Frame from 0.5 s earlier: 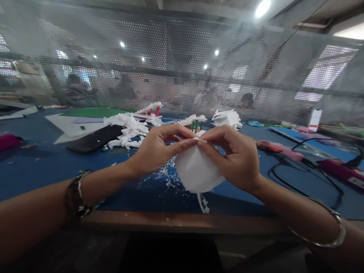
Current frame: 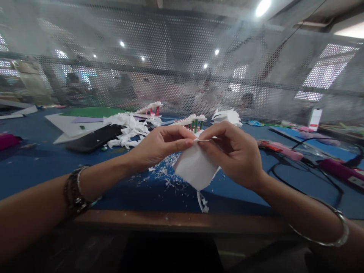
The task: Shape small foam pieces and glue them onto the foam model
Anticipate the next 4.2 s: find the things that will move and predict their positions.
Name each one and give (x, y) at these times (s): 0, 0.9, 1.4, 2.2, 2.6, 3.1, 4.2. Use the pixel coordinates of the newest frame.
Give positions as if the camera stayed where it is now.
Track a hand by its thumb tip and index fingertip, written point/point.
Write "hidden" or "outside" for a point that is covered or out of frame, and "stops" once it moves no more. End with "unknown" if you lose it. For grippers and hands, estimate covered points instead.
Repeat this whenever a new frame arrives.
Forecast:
right hand: (202, 143)/(201, 145) (198, 149)/(191, 147) (197, 147)/(195, 148) (195, 143)/(202, 148) (197, 142)/(202, 146) (194, 150)/(191, 147) (194, 150)/(193, 149)

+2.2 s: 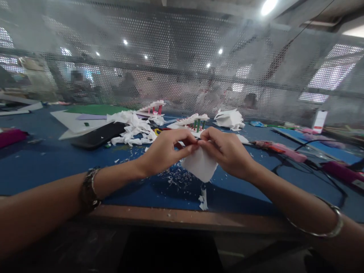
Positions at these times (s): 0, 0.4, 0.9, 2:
right hand: (199, 142)/(206, 147) (201, 141)/(206, 145) (199, 148)/(196, 145) (199, 149)/(197, 147)

